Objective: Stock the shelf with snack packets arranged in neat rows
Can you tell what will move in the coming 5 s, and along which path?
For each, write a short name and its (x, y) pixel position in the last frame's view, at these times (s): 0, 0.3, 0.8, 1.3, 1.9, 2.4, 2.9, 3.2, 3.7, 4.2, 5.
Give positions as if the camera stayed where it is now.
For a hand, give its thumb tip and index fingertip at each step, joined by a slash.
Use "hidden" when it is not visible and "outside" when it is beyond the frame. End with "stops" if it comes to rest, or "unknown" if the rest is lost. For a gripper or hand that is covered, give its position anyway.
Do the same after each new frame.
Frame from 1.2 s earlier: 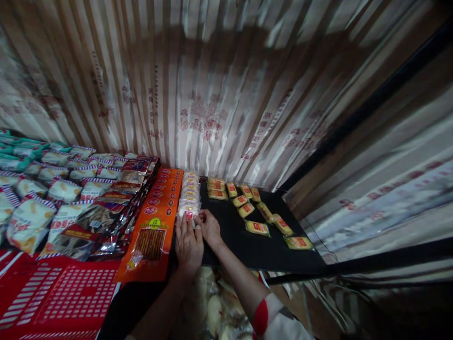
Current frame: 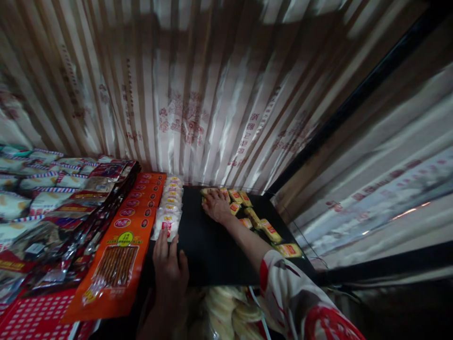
bunch of small yellow snack packets: (215, 196) (226, 203) (229, 202) (230, 212) stops
white round cake packet with red label: hidden hidden hidden hidden hidden hidden (243, 339) (224, 339) (183, 271) (162, 241) (162, 240)
left hand: (178, 250)/(178, 235) (178, 251)/(179, 237) (177, 250)/(180, 237) (171, 255)/(176, 241) outside outside outside/(213, 315) outside/(211, 330) (172, 314)/(165, 280) (166, 278)/(166, 250) (176, 304)/(187, 288)
right hand: (203, 204)/(204, 196) (215, 208)/(218, 203) (213, 205)/(211, 196) (204, 223)/(200, 216) outside/(252, 325) (245, 307)/(241, 310) outside (250, 339)/(243, 318) (194, 267)/(197, 264) (173, 236)/(174, 235) (197, 269)/(193, 262)

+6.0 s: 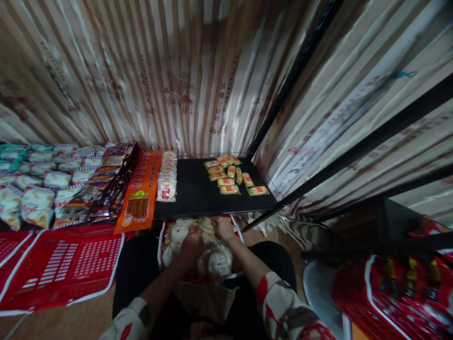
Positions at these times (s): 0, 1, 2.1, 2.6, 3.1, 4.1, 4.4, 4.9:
white round cake packet with red label: hidden (205, 231) (212, 223) (208, 218) (202, 190) (187, 160) (185, 158) (184, 157)
left hand: (199, 239)/(206, 236) (198, 240)/(204, 237) (205, 231)/(202, 219) (202, 223)/(202, 218) (198, 200)/(194, 189) (191, 163)/(189, 163) stops
right hand: (213, 223)/(210, 222) (207, 225)/(210, 227) (226, 215)/(222, 219) (216, 219)/(216, 217) (209, 190)/(210, 190) (192, 161)/(192, 161) (190, 159)/(191, 159) (193, 163)/(194, 158)

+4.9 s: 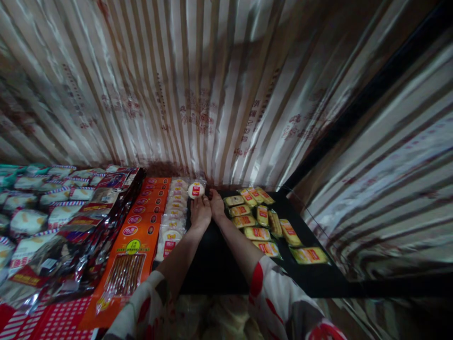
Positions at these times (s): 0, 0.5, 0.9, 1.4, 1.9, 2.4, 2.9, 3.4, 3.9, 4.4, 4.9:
white round cake packet with red label: hidden hidden hidden outside outside outside outside (227, 300) (206, 234) (198, 203) (196, 195)
left hand: (204, 200)/(205, 198) (237, 285)/(245, 280) outside (230, 337)/(233, 330) (221, 339)/(230, 335) (224, 334)/(229, 327) (223, 318)/(226, 317) (210, 282)/(210, 257) (207, 254)/(206, 230) (202, 226)/(201, 209) (201, 221)/(201, 204)
right hand: (206, 197)/(208, 190) (258, 280)/(247, 268) outside/(275, 333) outside/(241, 321) (245, 327)/(236, 332) (263, 339)/(254, 339) outside/(254, 334) (235, 301)/(229, 294) (213, 232)/(210, 233) (205, 203)/(203, 205) (203, 196)/(204, 195)

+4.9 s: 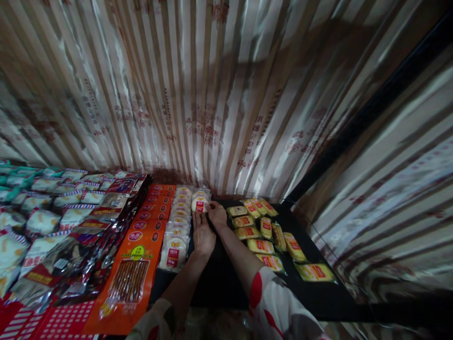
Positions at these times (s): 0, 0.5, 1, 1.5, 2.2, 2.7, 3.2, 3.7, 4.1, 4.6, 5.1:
white round cake packet with red label: hidden hidden hidden hidden outside outside (229, 300) (211, 241) (204, 220) (200, 214) (200, 214)
left hand: (204, 230)/(204, 213) (205, 228)/(204, 211) (214, 244)/(214, 232) outside/(238, 333) outside outside/(223, 339) (213, 295)/(209, 272) (213, 265)/(213, 243) (207, 243)/(205, 227) (205, 236)/(204, 218) (204, 236)/(204, 219)
right hand: (207, 205)/(208, 204) (207, 205)/(209, 203) (216, 226)/(213, 220) (232, 311)/(220, 299) outside outside/(243, 334) (237, 298)/(235, 296) (217, 240)/(215, 241) (210, 222)/(209, 221) (207, 213)/(207, 212) (207, 213)/(208, 209)

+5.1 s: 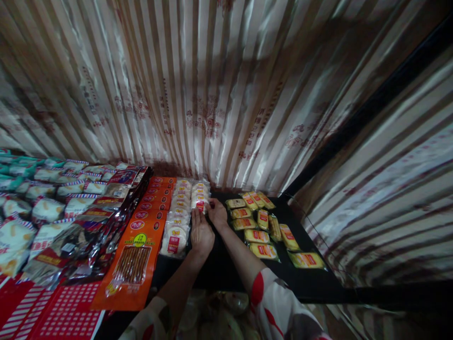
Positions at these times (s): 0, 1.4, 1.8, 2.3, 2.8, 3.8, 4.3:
left hand: (204, 226)/(204, 210) outside outside/(221, 331) (214, 339)/outside (219, 339)/outside (216, 318)/(219, 322) (214, 301)/(218, 302)
right hand: (207, 204)/(208, 201) outside/(233, 336) outside outside/(228, 339) outside/(229, 336) outside (252, 333)/(241, 337)

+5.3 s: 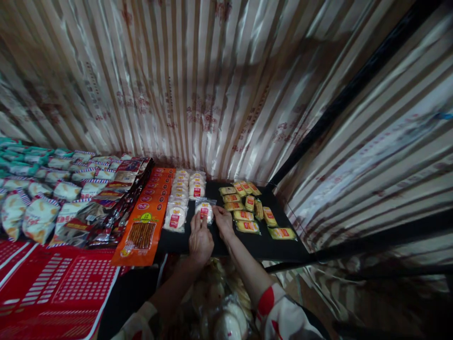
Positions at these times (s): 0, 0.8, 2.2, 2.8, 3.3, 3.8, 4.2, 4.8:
white round cake packet with red label: (205, 212) (197, 199) stops
white round cake packet with red label: hidden hidden hidden hidden (200, 279) (209, 280) (213, 271) (207, 227)
left hand: (205, 231)/(208, 214) (199, 219)/(200, 205) (201, 275)/(209, 272) (190, 276)/(188, 260) (191, 277)/(197, 271) (202, 274)/(203, 273) (206, 266)/(206, 265) (204, 249)/(206, 232)
right hand: (214, 206)/(211, 208) (206, 194)/(203, 196) (212, 252)/(208, 249) (201, 270)/(191, 267) (212, 276)/(205, 274) (225, 273)/(221, 267) (224, 273)/(221, 268) (214, 227)/(214, 228)

